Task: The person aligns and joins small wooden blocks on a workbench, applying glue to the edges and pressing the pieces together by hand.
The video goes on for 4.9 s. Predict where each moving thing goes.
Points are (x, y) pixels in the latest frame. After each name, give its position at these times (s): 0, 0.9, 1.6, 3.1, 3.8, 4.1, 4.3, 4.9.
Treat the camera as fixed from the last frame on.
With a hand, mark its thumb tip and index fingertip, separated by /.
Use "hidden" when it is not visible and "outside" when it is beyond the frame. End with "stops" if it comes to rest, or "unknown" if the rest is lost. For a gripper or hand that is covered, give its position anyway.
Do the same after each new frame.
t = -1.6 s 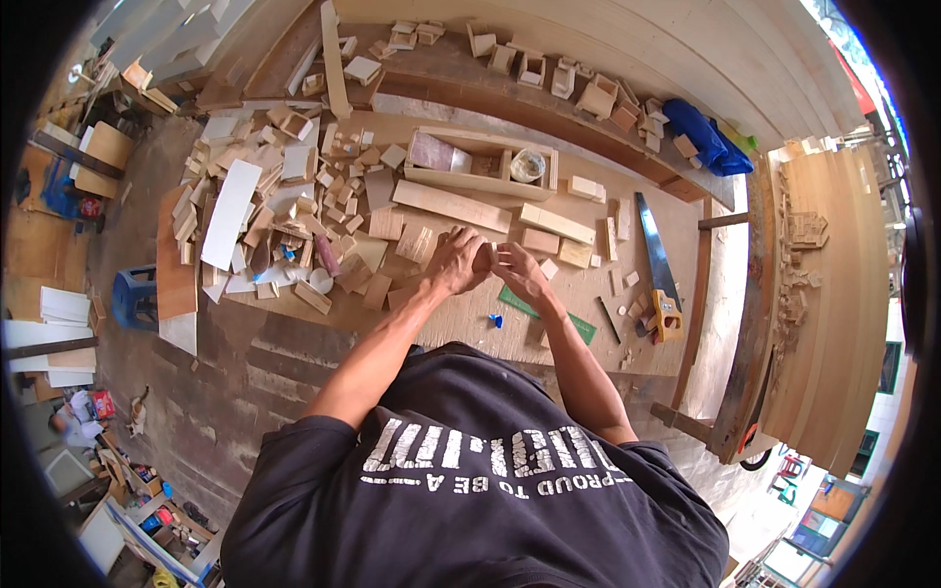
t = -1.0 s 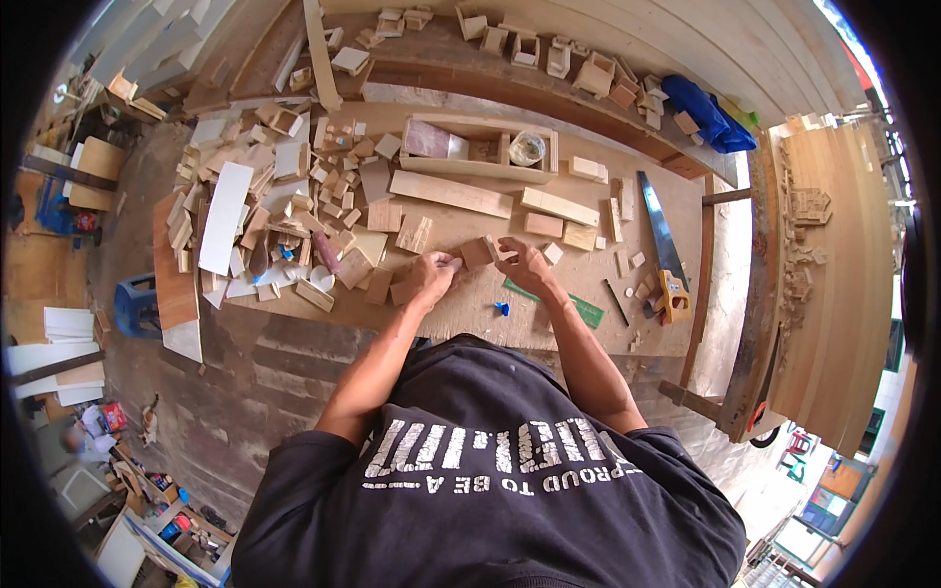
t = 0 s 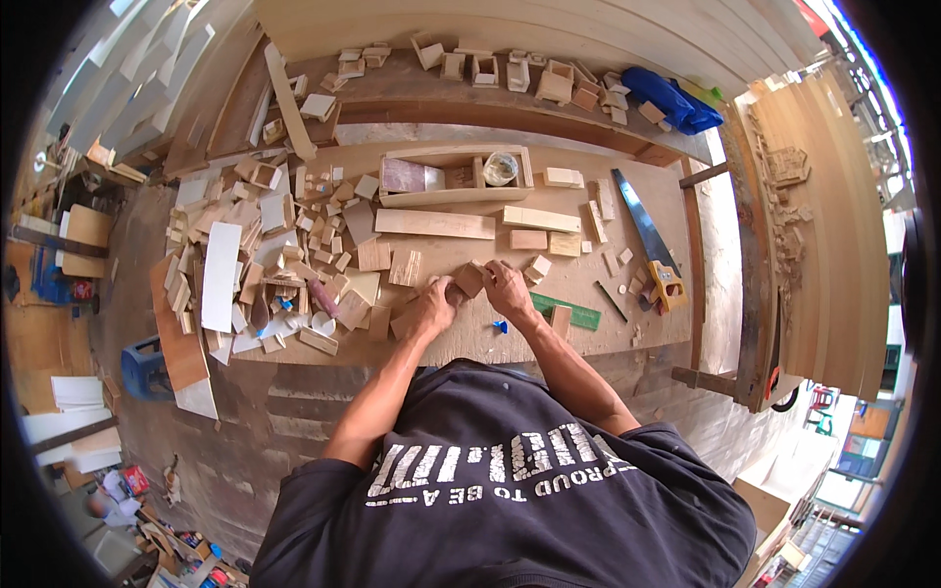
small pinkish wooden block: (469, 278) (468, 278) (565, 199) (523, 179) stops
left hand: (457, 297)/(451, 279) (425, 302)/(422, 287) (442, 269)/(438, 261) (445, 239)/(441, 228) (504, 227)/(496, 212) (496, 225)/(486, 214) (491, 226)/(479, 214) (495, 219)/(481, 206)
right hand: (483, 280)/(487, 260) (469, 291)/(481, 246) (554, 217)/(566, 186) (526, 186)/(525, 155) (575, 213)/(571, 216) (567, 214)/(564, 222) (573, 219)/(562, 217) (576, 227)/(571, 203)

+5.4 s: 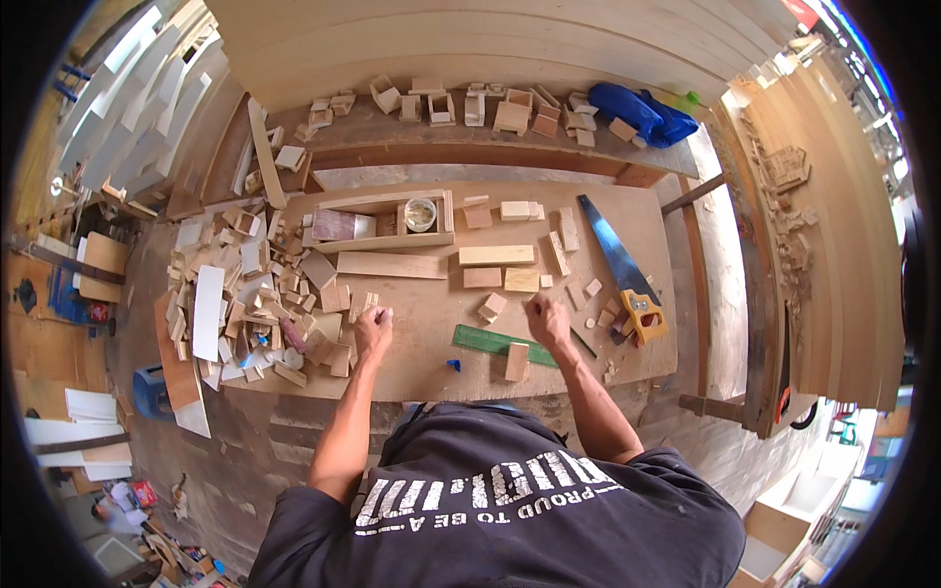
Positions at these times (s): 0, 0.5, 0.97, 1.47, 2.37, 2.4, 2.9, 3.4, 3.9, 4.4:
left hand: (388, 310)/(387, 315) (362, 346)/(358, 339) (365, 371)/(356, 353) (363, 372)/(356, 351) (356, 364)/(351, 353) (356, 362)/(351, 353) (361, 355)/(357, 352) (356, 359)/(352, 355) (354, 353)/(347, 357) (344, 359)/(341, 361)
right hand: (523, 304)/(531, 310) (442, 357)/(452, 361) (444, 369)/(453, 375) (457, 354)/(465, 362) (453, 358)/(464, 361) (452, 358)/(463, 361) (443, 358)/(455, 361) (441, 361)/(449, 362) (453, 345)/(458, 349) (436, 332)/(438, 331)

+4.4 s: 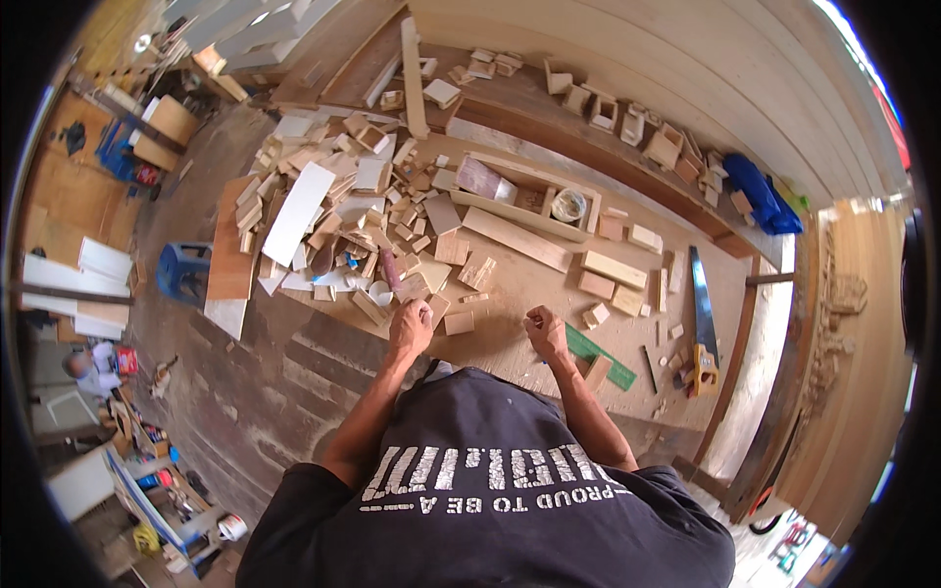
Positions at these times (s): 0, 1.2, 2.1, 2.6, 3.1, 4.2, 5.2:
medium pale wooden plank: (613, 269) (585, 295) (559, 274) (543, 269) (538, 269) (539, 283) (623, 258)
left hand: (431, 311)/(427, 311) (550, 287)/(546, 269) (523, 250)/(516, 263) (503, 246)/(497, 267) (500, 250)/(496, 262) (504, 265)/(502, 275) (418, 248)/(417, 249)
right hand: (530, 317)/(531, 316) (613, 284)/(601, 289) (600, 292)/(596, 274) (584, 283)/(580, 276) (577, 286)/(578, 270) (586, 287)/(572, 294) (649, 271)/(661, 267)

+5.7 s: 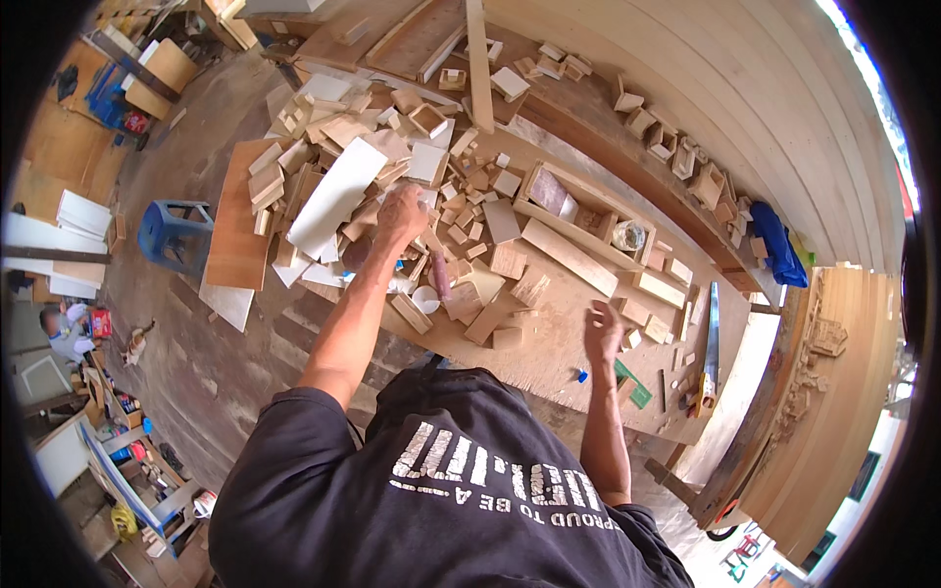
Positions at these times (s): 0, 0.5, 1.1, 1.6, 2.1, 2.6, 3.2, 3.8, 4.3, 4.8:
small thin pale wood piece: hidden hidden hidden hidden hidden hidden hidden (454, 144) (477, 249) (540, 273)
left hand: (425, 206)/(421, 197) (425, 220)/(425, 201) (470, 214)/(460, 213) (495, 222)/(493, 212) (499, 181)/(505, 170) (469, 173)/(476, 173) (474, 171)/(480, 175) (458, 152)/(460, 148) (477, 267)/(478, 265) (478, 298)/(471, 305)
right hand: (586, 311)/(592, 301) (507, 283)/(517, 254) (523, 301)/(549, 273) (540, 330)/(567, 306) (549, 366)/(577, 348) (540, 355)/(564, 336) (533, 372)/(557, 355) (531, 357)/(549, 344) (492, 282)/(495, 263) (539, 277)/(546, 260)

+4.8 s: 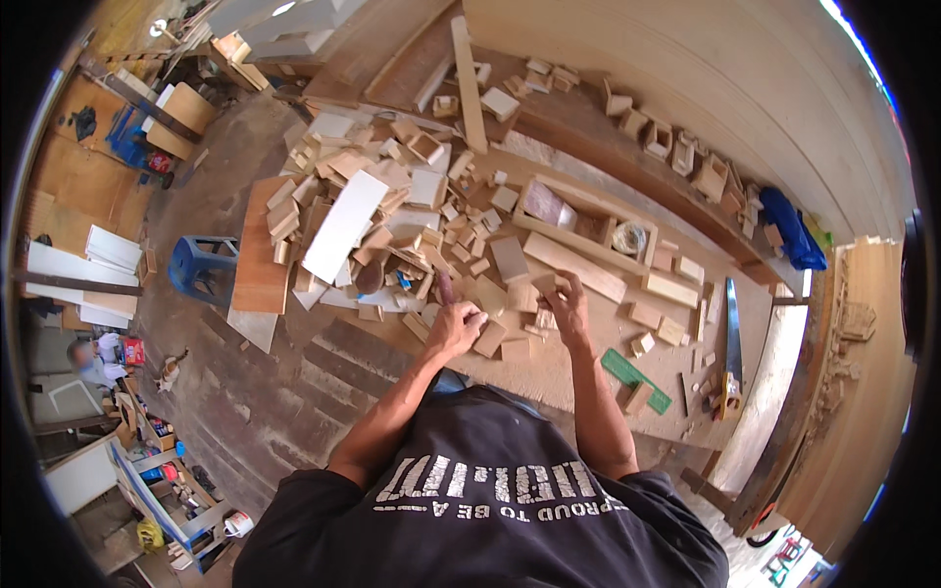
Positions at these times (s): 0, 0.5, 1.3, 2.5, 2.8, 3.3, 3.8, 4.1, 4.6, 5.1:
small thin pale wood piece: (545, 284) (504, 284) (388, 283) (426, 228) (467, 238) (506, 263) (485, 250) (484, 247) (502, 256) (524, 274)
small thick tan wooden block: hidden hidden hidden (473, 226) (497, 251) (520, 274) (496, 275) (491, 274) (506, 286) (536, 289)
left hand: (485, 312)/(479, 319) (501, 288)/(502, 284) (393, 283)/(392, 281) (421, 238)/(420, 235) (464, 250)/(458, 253) (492, 284)/(498, 276) (469, 271)/(486, 252) (461, 268)/(480, 254) (479, 270)/(493, 263) (512, 298)/(519, 277)
right hand: (544, 288)/(551, 272) (517, 294)/(515, 281) (515, 207)/(512, 189) (481, 236)/(482, 212) (498, 253)/(506, 242) (516, 287)/(530, 252) (487, 291)/(512, 258) (480, 289)/(509, 261) (488, 291)/(522, 273) (543, 303)/(540, 271)

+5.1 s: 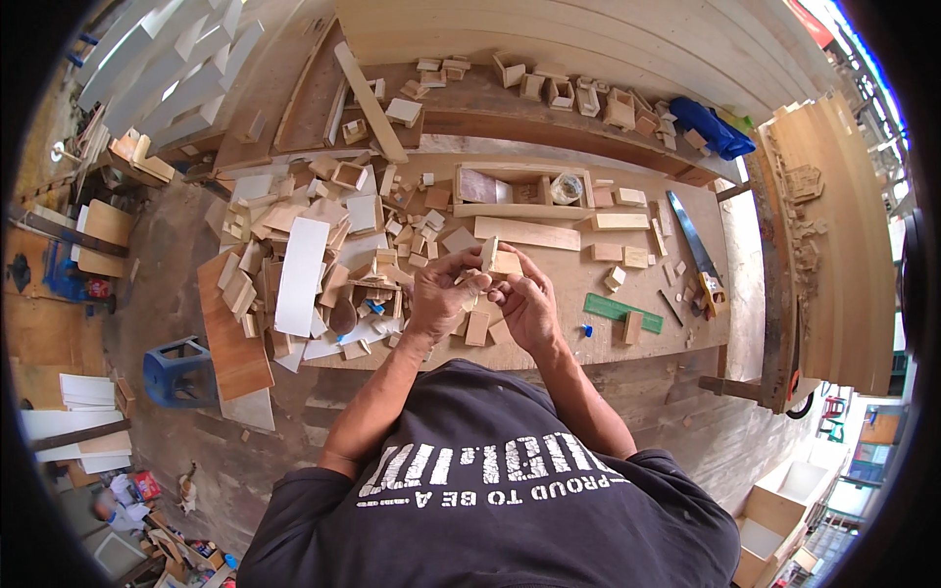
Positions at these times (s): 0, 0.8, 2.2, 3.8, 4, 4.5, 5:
small thin pale wood piece: (488, 254) (514, 273) (515, 258) (502, 252) (497, 253) (502, 249) (514, 237)
small thick tan wooden block: (506, 263) (534, 279) (552, 256) (557, 272) stops
thin glue applicator stick: hidden hidden hidden hidden (565, 185) (562, 189) (580, 208)
left hand: (486, 280)/(485, 259) (506, 291)/(508, 277) (521, 274)/(515, 250) (507, 257)/(501, 241) (503, 259)/(497, 243) (504, 256)/(499, 240) (515, 236)/(512, 227)
right hand: (516, 274)/(501, 247) (534, 290)/(530, 265) (549, 274)/(548, 251) (562, 190)/(560, 184) (570, 184)/(565, 183) (566, 198)/(569, 191) (587, 214)/(585, 209)

